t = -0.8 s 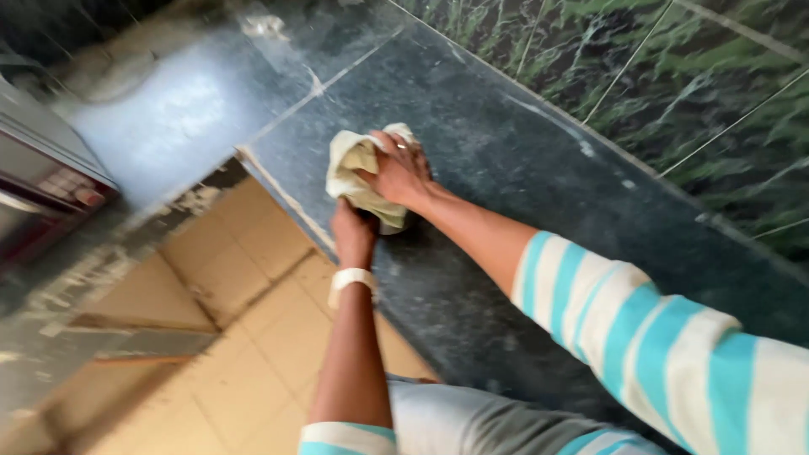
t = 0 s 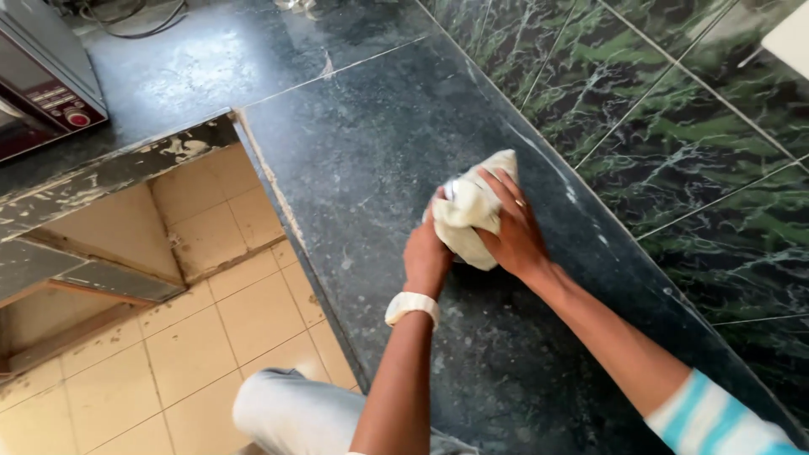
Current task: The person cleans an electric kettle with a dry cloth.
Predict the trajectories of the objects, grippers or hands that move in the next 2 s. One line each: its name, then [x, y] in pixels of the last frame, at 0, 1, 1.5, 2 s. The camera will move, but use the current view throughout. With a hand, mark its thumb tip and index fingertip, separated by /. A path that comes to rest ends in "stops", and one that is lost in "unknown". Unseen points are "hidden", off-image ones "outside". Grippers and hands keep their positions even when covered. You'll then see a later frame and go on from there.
cream cloth: [471, 211] [618, 290] [588, 251] [599, 271]
steel electric kettle: [460, 225] [596, 265] [588, 276] [583, 257]
left hand: [459, 227]/[439, 191] [580, 286]/[573, 240] [583, 291]/[562, 269] [573, 288]/[553, 236]
right hand: [470, 219]/[480, 174] [612, 303]/[624, 259] [596, 242]/[608, 219] [590, 273]/[618, 238]

